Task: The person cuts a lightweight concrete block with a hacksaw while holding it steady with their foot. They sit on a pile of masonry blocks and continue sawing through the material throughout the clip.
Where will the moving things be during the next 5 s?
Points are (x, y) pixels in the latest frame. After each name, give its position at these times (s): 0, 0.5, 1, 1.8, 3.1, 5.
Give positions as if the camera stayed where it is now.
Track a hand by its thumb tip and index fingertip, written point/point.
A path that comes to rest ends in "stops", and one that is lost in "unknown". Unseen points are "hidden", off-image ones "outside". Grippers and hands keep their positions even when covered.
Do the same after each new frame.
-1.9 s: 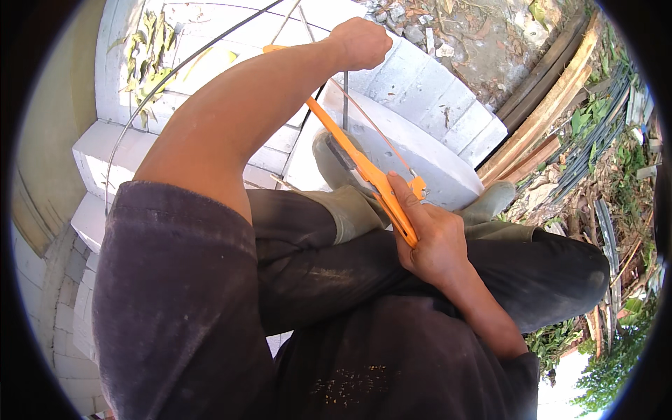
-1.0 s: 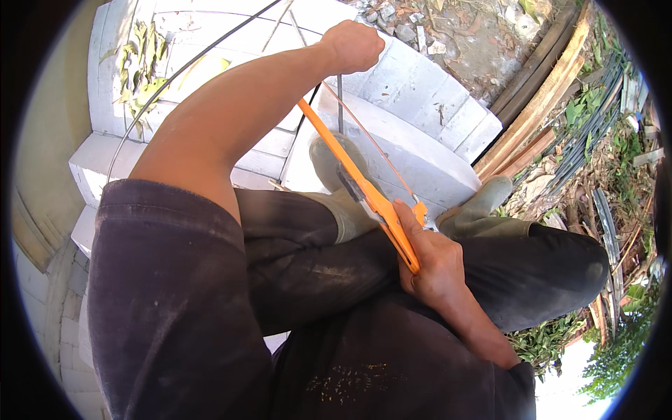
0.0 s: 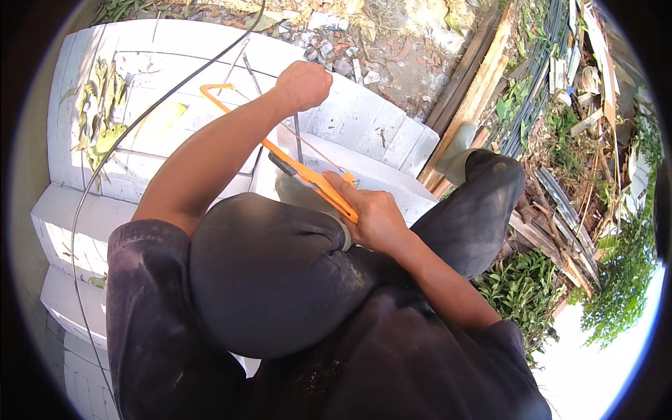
orange hacksaw: (285, 159) (304, 174) (324, 191) (327, 199) (310, 190) (275, 153)
left hand: (326, 87)/(312, 89) (320, 91)/(306, 94) (310, 94)/(296, 99) (306, 92)/(296, 96) (298, 94)/(289, 97) (308, 90)/(298, 92)
right hand: (340, 213)/(330, 171) (371, 237)/(356, 189) (390, 243)/(373, 200) (395, 251)/(381, 205) (384, 239)/(369, 202) (351, 214)/(333, 173)

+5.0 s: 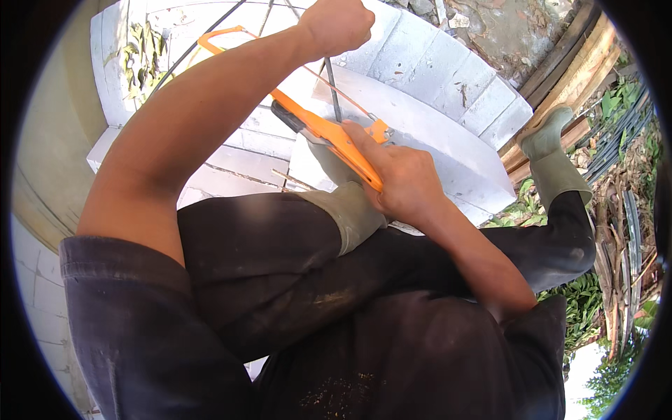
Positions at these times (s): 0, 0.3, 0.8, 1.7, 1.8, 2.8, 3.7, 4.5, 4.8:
orange hacksaw: (293, 108) (355, 168) (350, 162) (341, 147) (321, 127) (295, 100) (284, 91) (328, 132) (358, 173)
right hand: (382, 189)/(362, 138) (429, 257)/(426, 217) (420, 239)/(412, 191) (423, 245)/(416, 201) (398, 202)/(380, 153) (374, 173)/(357, 126) (369, 172)/(350, 118) (404, 203)/(391, 160) (427, 252)/(425, 209)

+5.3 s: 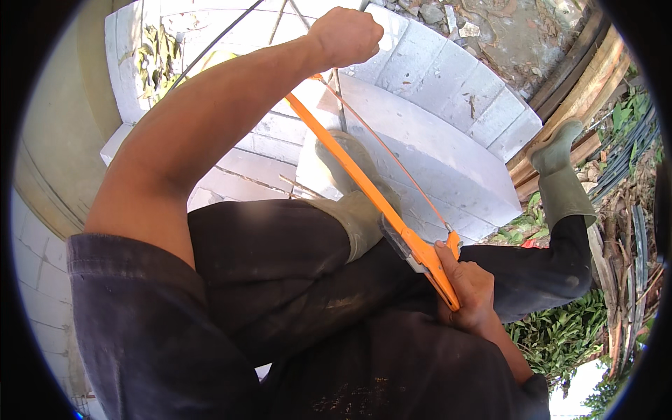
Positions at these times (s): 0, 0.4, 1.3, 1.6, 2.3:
orange hacksaw: (368, 187) (358, 171) (355, 163) (326, 133) (359, 175)
right hand: (434, 272)/(433, 231) (423, 251)/(417, 206) (421, 244)/(418, 201) (395, 202)/(383, 153) (427, 256)/(425, 213)

